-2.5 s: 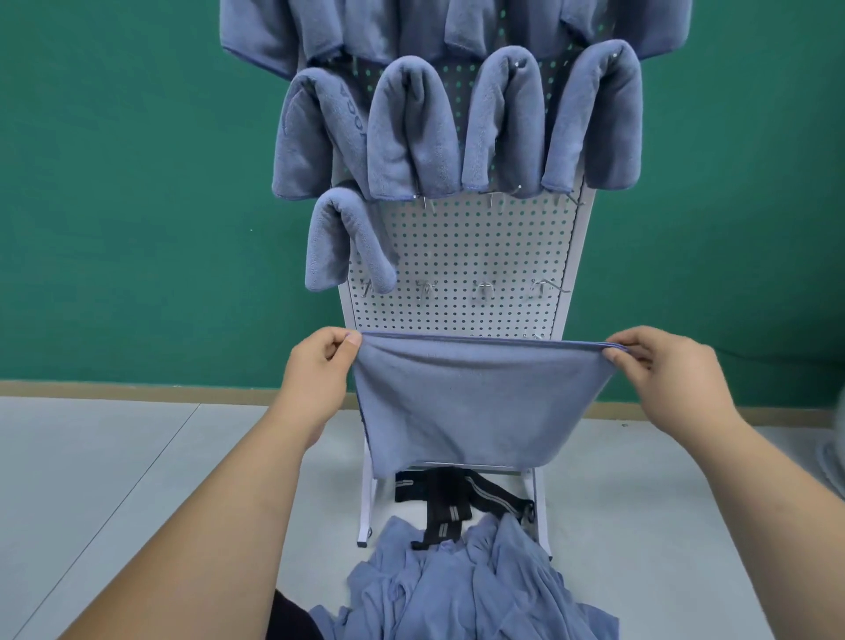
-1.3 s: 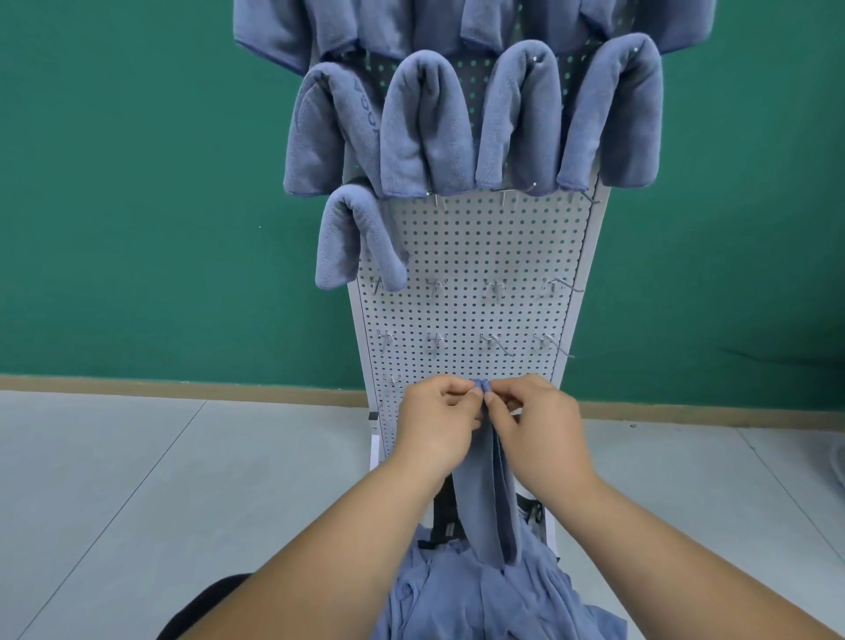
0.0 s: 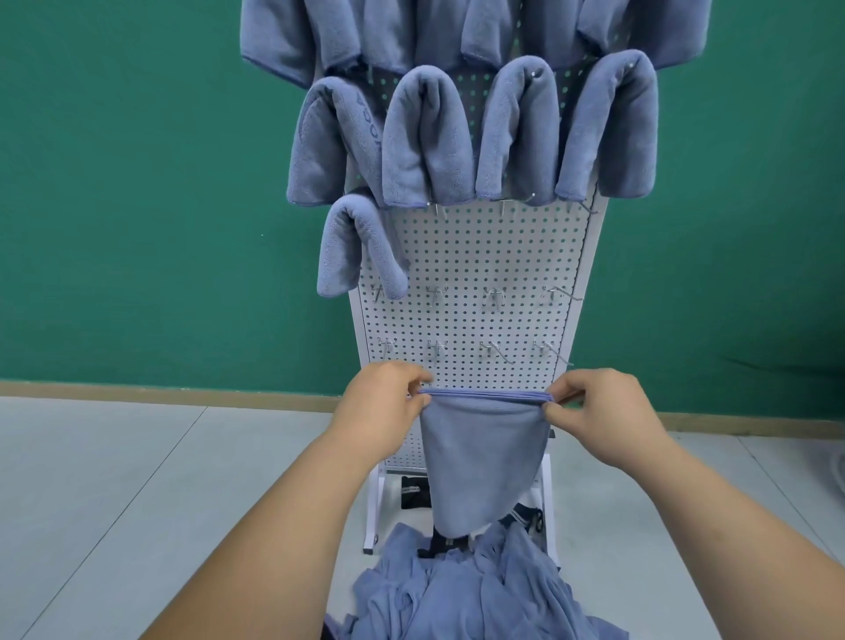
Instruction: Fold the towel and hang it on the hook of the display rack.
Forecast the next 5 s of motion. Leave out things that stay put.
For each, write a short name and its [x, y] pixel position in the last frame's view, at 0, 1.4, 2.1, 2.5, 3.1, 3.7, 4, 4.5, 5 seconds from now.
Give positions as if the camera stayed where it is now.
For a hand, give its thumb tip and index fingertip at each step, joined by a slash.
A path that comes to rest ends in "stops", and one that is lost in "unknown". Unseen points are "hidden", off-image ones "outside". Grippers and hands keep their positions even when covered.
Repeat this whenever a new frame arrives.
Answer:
blue towel: [481, 455] [469, 415] [495, 418] [492, 430] [497, 416] [489, 421] [481, 395] [458, 373] [451, 268]
left hand: [424, 393]/[430, 384] [386, 350]/[384, 357] [394, 379]/[384, 348] [422, 422]/[430, 393] [411, 382]/[407, 379] [421, 398]/[401, 404] [464, 401]/[460, 368] [450, 372]/[456, 374] [437, 262]/[412, 210]
right hand: [551, 410]/[548, 407] [559, 418]/[584, 428] [585, 380]/[586, 355] [570, 428]/[559, 389] [577, 380]/[574, 378] [562, 402]/[565, 399] [499, 401]/[510, 380] [462, 367]/[467, 351] [459, 265]/[451, 247]

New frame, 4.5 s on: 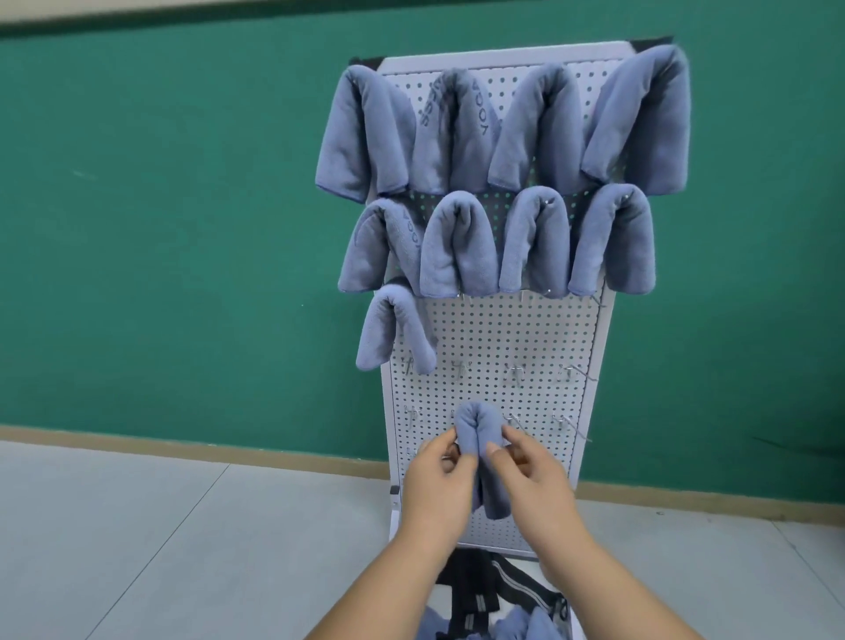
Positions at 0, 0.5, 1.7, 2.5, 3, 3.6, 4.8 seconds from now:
blue towel: [479, 442] [472, 338] [468, 306] [461, 316] stops
blue towel: hidden hidden hidden hidden outside outside [506, 596]
left hand: [477, 448]/[482, 449] [468, 350]/[447, 305] [442, 304]/[448, 304] [431, 569]/[425, 533] outside outside [496, 495]/[489, 499]
right hand: [488, 443]/[491, 427] [486, 352]/[479, 336] [485, 300]/[479, 298] [464, 534]/[473, 492] outside outside [511, 536]/[501, 517]

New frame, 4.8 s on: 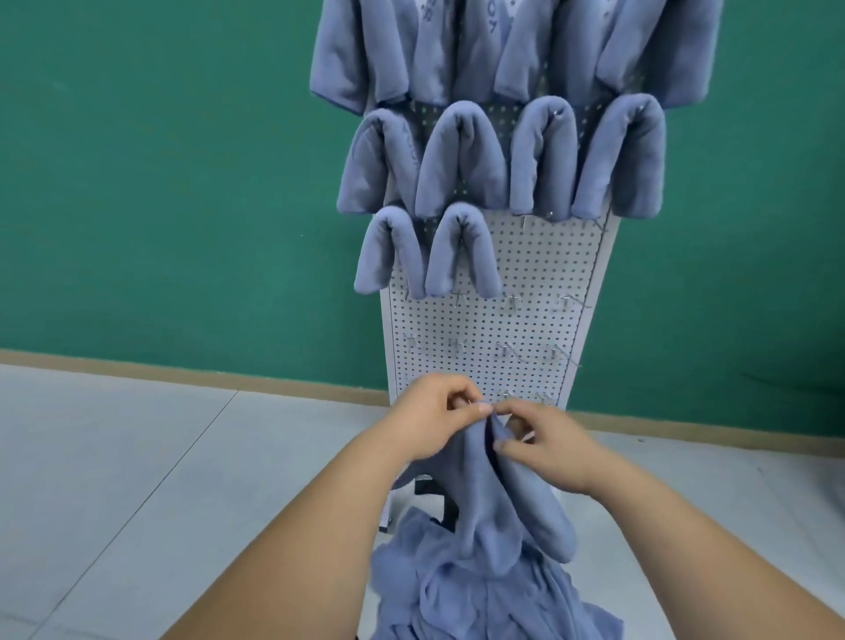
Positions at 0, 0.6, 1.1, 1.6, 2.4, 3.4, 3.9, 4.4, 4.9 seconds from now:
blue towel: [491, 491] [510, 477] [529, 447] [524, 474] [489, 414] [493, 468] [518, 478] [488, 448] [496, 419]
left hand: [487, 408]/[480, 412] [452, 414]/[452, 414] [421, 390]/[412, 403] [517, 402]/[516, 404] [418, 361]/[421, 372] [526, 393]/[524, 376] [517, 396]/[518, 388] [444, 351]/[445, 357] [421, 368]/[420, 368]
right hand: [499, 442]/[491, 428] [557, 402]/[564, 422] [597, 400]/[599, 415] [522, 403]/[525, 407] [593, 399]/[595, 404] [529, 393]/[541, 392] [523, 402]/[530, 407] [553, 424]/[566, 424] [596, 393]/[601, 393]

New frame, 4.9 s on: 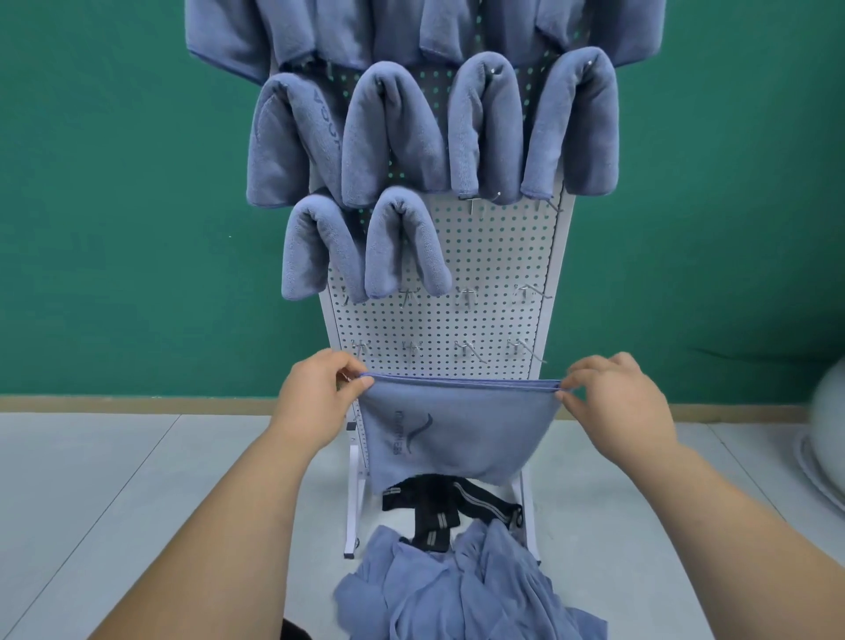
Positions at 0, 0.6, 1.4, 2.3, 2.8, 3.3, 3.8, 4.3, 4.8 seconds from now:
blue towel: [456, 430] [455, 450] [485, 396] [476, 462] [470, 466] [452, 437] [455, 460] [476, 468] [467, 447]
left hand: [367, 380]/[364, 380] [354, 384]/[358, 381] [365, 334]/[374, 346] [465, 397]/[469, 392] [426, 399]/[445, 382] [421, 379]/[424, 376] [412, 387]/[417, 376] [464, 408]/[469, 394] [437, 364]/[451, 353]
right hand: [562, 389]/[567, 389] [549, 386]/[551, 387] [595, 331]/[587, 340] [477, 394]/[474, 387] [486, 384]/[483, 381] [518, 398]/[516, 396] [510, 404]/[517, 405] [475, 408]/[478, 405] [478, 497]/[497, 480]

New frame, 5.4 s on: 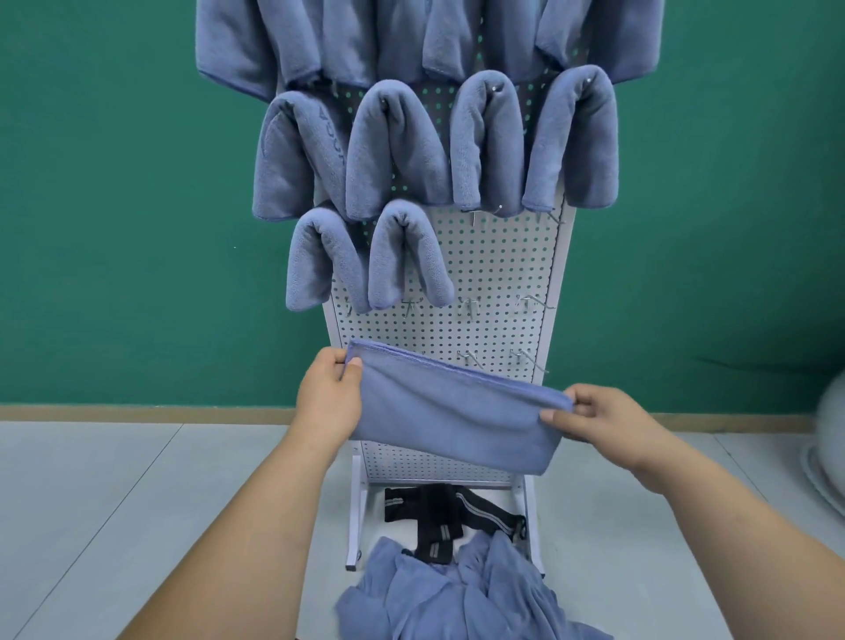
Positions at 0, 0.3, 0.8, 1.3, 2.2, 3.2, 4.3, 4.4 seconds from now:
blue towel: [453, 408] [479, 405] [479, 417] [483, 423] [486, 422] [485, 416] [508, 224] [501, 226]
left hand: [352, 358]/[358, 361] [367, 364]/[370, 367] [373, 385]/[379, 363] [393, 409]/[402, 409] [390, 394]/[387, 397] [477, 420]/[479, 400] [491, 209]/[497, 209] [473, 213]/[482, 213]
right hand: [541, 416]/[562, 426] [569, 366]/[567, 372] [570, 387]/[563, 371] [564, 415]/[557, 409] [549, 413]/[557, 412] [502, 409]/[500, 387] [539, 200]/[533, 210] [532, 205]/[526, 212]

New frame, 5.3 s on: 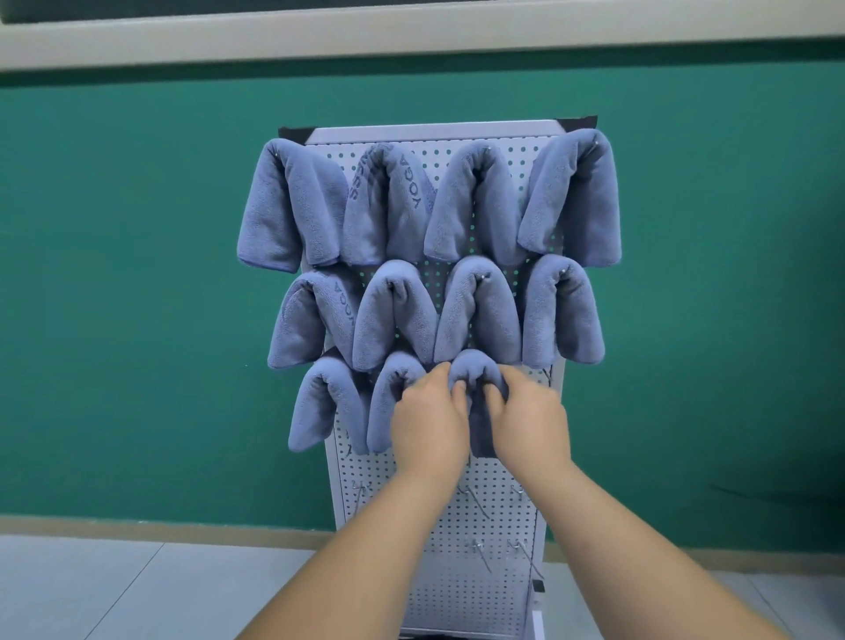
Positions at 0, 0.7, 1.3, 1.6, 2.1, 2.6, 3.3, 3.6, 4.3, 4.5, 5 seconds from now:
left hand: [456, 377]/[456, 387] [457, 526]/[442, 475] outside outside outside [418, 631]/[400, 636] [392, 589]/[373, 599] [345, 564]/[334, 574] [471, 590]/[466, 595] [460, 580]/[456, 592] [436, 568]/[434, 580]
right hand: [495, 384]/[488, 386] [488, 514]/[508, 461] outside outside outside [450, 634]/outside [547, 607]/[546, 610] [601, 610]/[597, 610] [482, 589]/[477, 593] [498, 599]/[495, 598] [493, 570]/[506, 567]

